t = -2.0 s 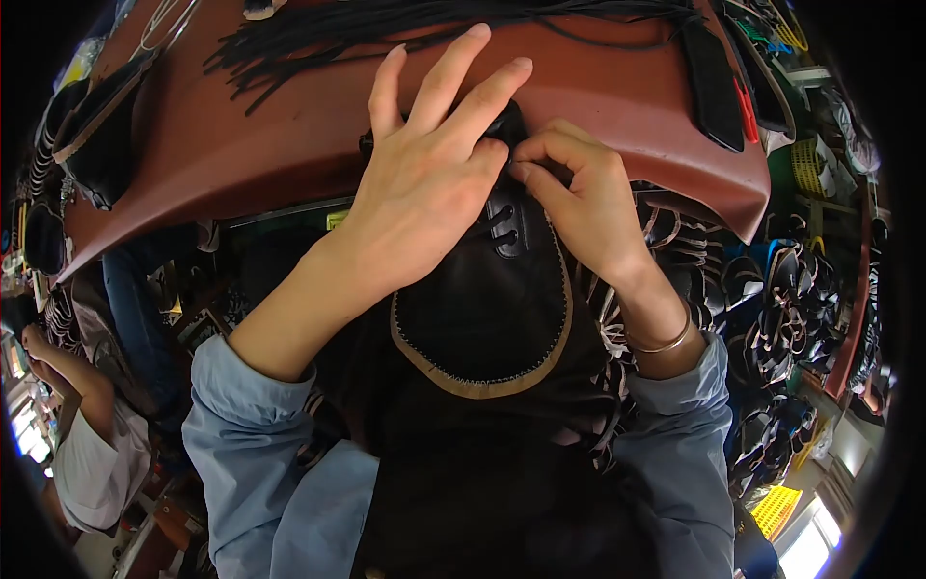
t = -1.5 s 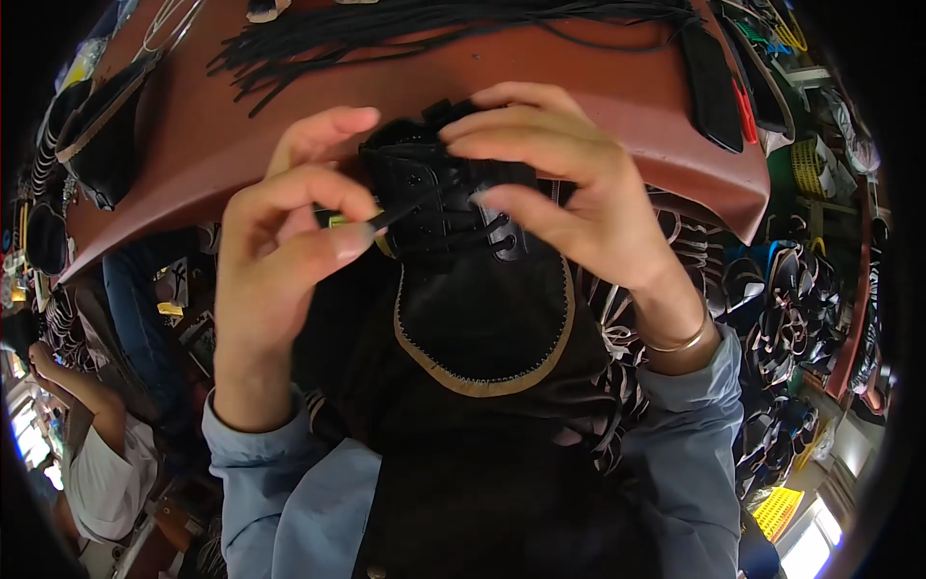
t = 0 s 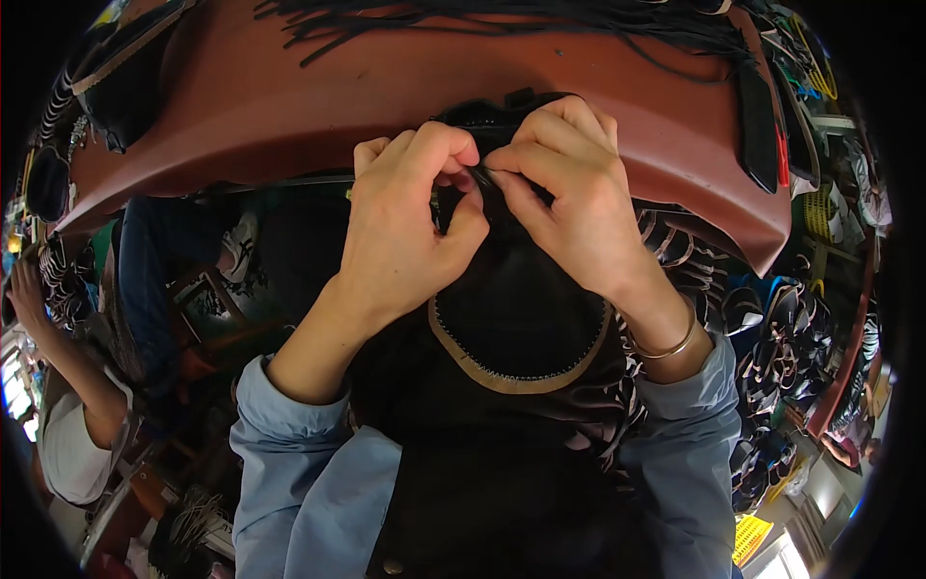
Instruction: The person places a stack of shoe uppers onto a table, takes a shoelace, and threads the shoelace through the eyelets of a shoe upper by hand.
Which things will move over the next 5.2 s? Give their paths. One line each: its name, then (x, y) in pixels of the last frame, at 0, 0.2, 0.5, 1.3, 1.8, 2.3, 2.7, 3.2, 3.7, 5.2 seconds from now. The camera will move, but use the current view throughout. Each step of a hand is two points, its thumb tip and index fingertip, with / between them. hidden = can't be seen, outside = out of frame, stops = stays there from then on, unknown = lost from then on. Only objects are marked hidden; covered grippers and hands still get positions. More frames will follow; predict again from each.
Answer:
black leather shoe upper with tan trim: (514, 263) (512, 264) (515, 244) (522, 261) (503, 264) (501, 267) (502, 267) (510, 268) (517, 257) (541, 257)
black shoelace: (482, 179) (476, 180) (470, 178) (464, 228) (411, 254) (472, 236) (476, 235) (472, 227) (488, 222) (575, 214)
left hand: (459, 197)/(468, 157) (458, 196)/(467, 158) (354, 149)/(359, 135) (326, 231)/(319, 228) (230, 249)/(219, 179) (452, 252)/(452, 235) (451, 248)/(451, 235) (457, 244)/(455, 233) (440, 246)/(450, 224) (523, 174)/(562, 154)
right hand: (506, 176)/(496, 163) (501, 182)/(490, 169) (582, 123)/(569, 89) (512, 132)/(528, 135) (534, 225)/(518, 209) (509, 226)/(522, 229) (510, 225)/(518, 225) (505, 239)/(517, 230) (569, 230)/(576, 223) (725, 205)/(714, 196)

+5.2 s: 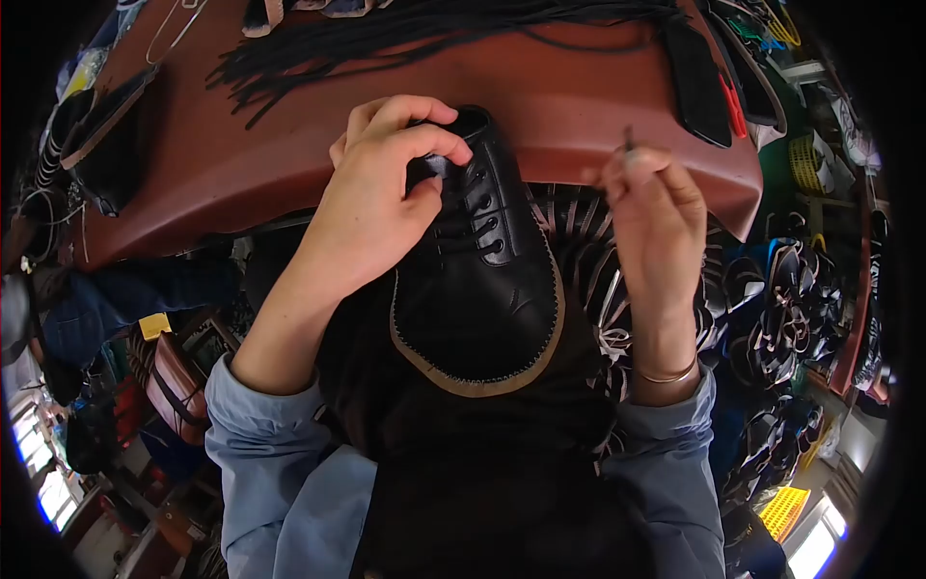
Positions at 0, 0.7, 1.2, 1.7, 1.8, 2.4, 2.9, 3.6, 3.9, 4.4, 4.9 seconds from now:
black leather shoe upper with tan trim: (466, 261) (473, 253) (477, 253) (460, 254) (460, 254) (455, 252) (453, 258) (444, 260) stops
black shoelace: (477, 214) (496, 210) (486, 208) (430, 231) (433, 228) (433, 217) (365, 215) (400, 208) (401, 199) stops
left hand: (429, 189)/(458, 161) (453, 203)/(447, 201) (456, 200)/(454, 201) (206, 286)/(203, 282) (355, 287)/(353, 266) (374, 197)/(366, 180) (320, 225)/(303, 211) (368, 216)/(369, 205) (375, 205)/(374, 195) (373, 206)/(369, 197) (377, 198)/(372, 192)
right hand: (638, 166)/(623, 160) (517, 223)/(514, 208) (511, 203)/(506, 190) (559, 190)/(564, 158) (533, 191)/(528, 156) (541, 197)/(536, 170) (445, 195)/(438, 184) (430, 189)/(416, 178) (428, 189)/(414, 180) (425, 189)/(417, 181) (423, 180)/(421, 175)

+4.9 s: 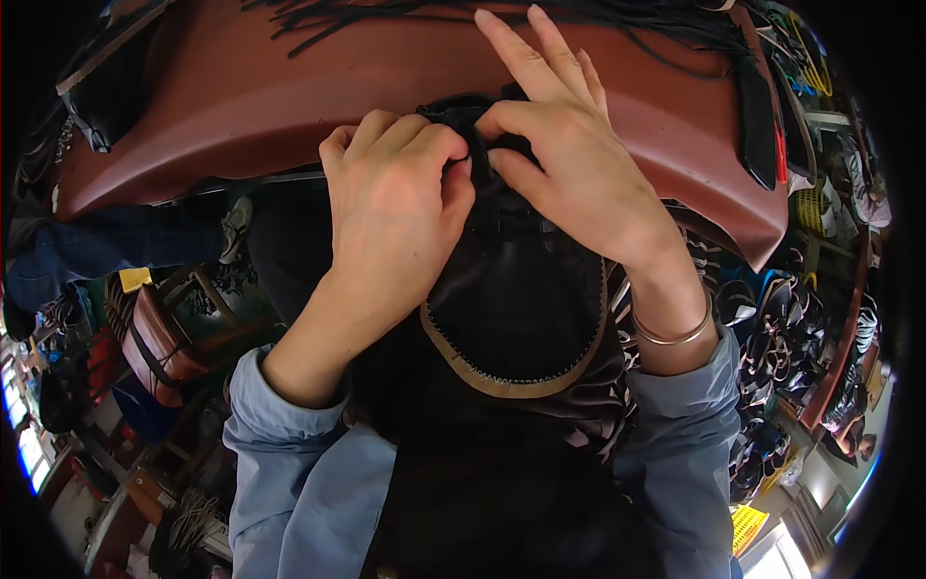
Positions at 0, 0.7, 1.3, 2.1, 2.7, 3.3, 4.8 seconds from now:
black leather shoe upper with tan trim: (509, 249) (514, 240) (521, 245) (522, 244) (526, 246) (523, 266) (466, 291)
black shoelace: (483, 174) (562, 167) (531, 186) (548, 190) (548, 202) (568, 236) (434, 301)
left hand: (455, 165)/(454, 157) (442, 177)/(424, 174) (494, 98)/(515, 83) (506, 139)/(538, 140) (536, 135)/(552, 129) (558, 168)/(560, 168) (355, 59)/(395, 99)
right hand: (523, 158)/(521, 151) (841, 245)/(836, 213) (564, 176)/(560, 148) (573, 167)/(567, 104) (573, 207)/(572, 184) (580, 212)/(582, 186) (506, 319)/(520, 293)

